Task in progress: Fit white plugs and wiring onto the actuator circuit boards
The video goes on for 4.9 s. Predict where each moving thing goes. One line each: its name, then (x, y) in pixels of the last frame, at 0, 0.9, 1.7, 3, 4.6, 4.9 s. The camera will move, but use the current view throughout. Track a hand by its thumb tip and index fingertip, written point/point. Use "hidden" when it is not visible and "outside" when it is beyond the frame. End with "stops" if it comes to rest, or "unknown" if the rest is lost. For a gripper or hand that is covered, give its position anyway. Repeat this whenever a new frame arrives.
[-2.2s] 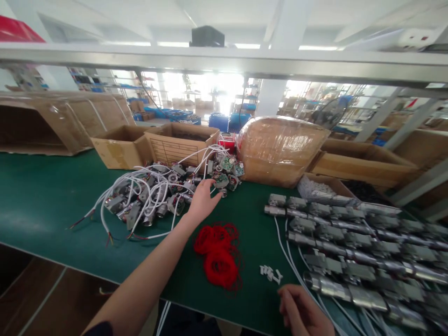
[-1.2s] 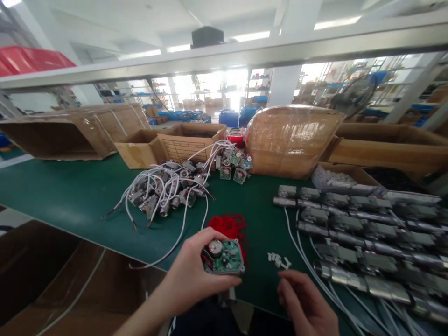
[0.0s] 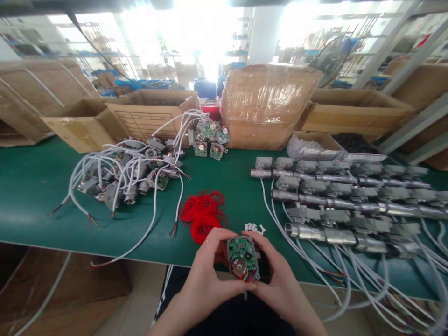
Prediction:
left hand: (251, 285)/(239, 241) (221, 263)/(236, 254) (244, 271)/(232, 275) (236, 258)/(238, 236) unknown
right hand: (244, 277)/(241, 236) (238, 273)/(241, 241) (238, 281)/(239, 247) (239, 277)/(240, 243) unknown

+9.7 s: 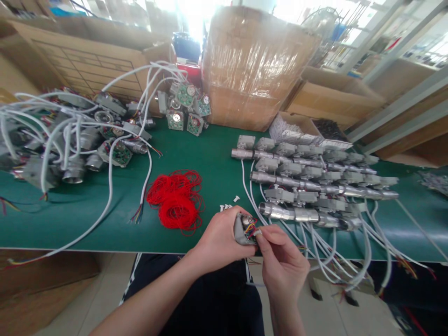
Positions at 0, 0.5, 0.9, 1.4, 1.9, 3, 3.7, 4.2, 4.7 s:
grey valve actuator with green circuit board: (245, 230) (245, 231) (235, 236) (224, 247) (227, 242) (225, 251) (223, 238) stops
small white plastic plug: (257, 232) (256, 236) (247, 238) (224, 253) hidden (226, 255) (221, 236) stops
thin red sealing ring: hidden hidden hidden hidden hidden (179, 201) (223, 268) (226, 237) (229, 233)
left hand: (254, 247)/(253, 225) (254, 252)/(253, 228) (243, 267)/(235, 223) (228, 264)/(217, 227) (219, 256)/(226, 231) (219, 276)/(226, 227) (212, 256)/(222, 212) (206, 261)/(223, 218) (208, 260)/(221, 217)
right hand: (257, 236)/(260, 238) (257, 241)/(253, 246) (242, 259)/(248, 218) (223, 254)/(230, 224) (216, 208)/(209, 203) (183, 186)/(185, 191) (239, 251)/(243, 267) (233, 222)/(232, 231) (233, 213)/(230, 220)

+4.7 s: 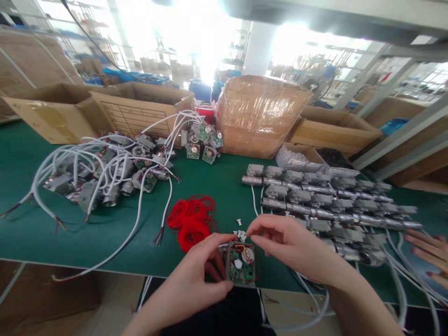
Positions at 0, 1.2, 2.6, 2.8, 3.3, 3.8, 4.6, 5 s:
thin red sealing ring: (246, 259) (243, 268) (240, 279) (240, 292) (239, 260) (239, 258) (242, 259) hidden
left hand: (228, 286)/(238, 242) (226, 251)/(239, 244) (224, 245)/(238, 242) (224, 245)/(239, 244) (241, 265)/(240, 246) (231, 250)/(241, 249) (232, 245)/(240, 246) (230, 261)/(240, 242)
right hand: (249, 239)/(246, 246) (249, 257)/(256, 265) (252, 294)/(263, 314) (257, 285)/(261, 301) (249, 246)/(249, 257) (249, 243)/(252, 256) (252, 251)/(252, 253) (247, 279)/(243, 259)

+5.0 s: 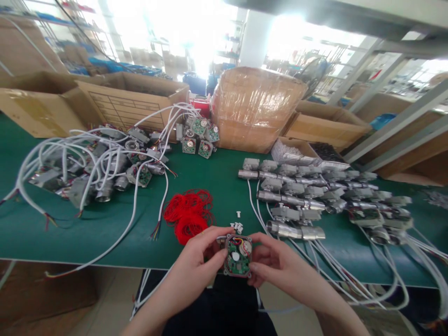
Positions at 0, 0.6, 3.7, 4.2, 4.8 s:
grey valve actuator with green circuit board: (139, 175) (139, 175) (136, 183) (128, 208) (180, 283)
left hand: (227, 251)/(236, 233) (228, 272)/(236, 235) (136, 190)/(143, 175) (119, 222)/(142, 190) (182, 305)/(175, 278)
right hand: (244, 267)/(240, 250) (236, 278)/(234, 247) unknown

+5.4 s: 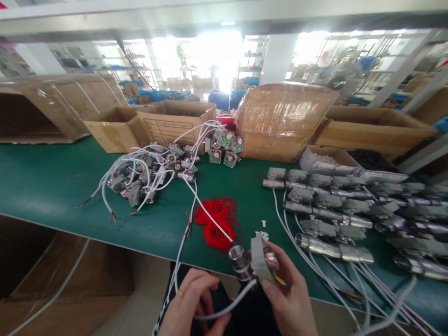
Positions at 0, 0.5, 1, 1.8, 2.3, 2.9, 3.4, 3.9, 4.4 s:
grey valve actuator with green circuit board: (259, 259) (256, 259) (249, 263) (249, 260) (249, 264) (248, 260) (248, 264) (247, 266) (253, 258)
left hand: (215, 303)/(221, 282) (230, 316)/(227, 291) (247, 288)/(246, 237) (232, 262)/(242, 264) (231, 266)/(238, 272) (237, 261)/(247, 257) (259, 286)/(247, 239) (250, 271)/(249, 251) (245, 272)/(241, 246)
right hand: (255, 272)/(256, 244) (258, 276)/(258, 242) (257, 282)/(248, 243) (253, 282)/(246, 244) (257, 285)/(246, 248) (252, 281)/(246, 245) (249, 283)/(245, 246) (257, 285)/(245, 248) (255, 274)/(258, 237)

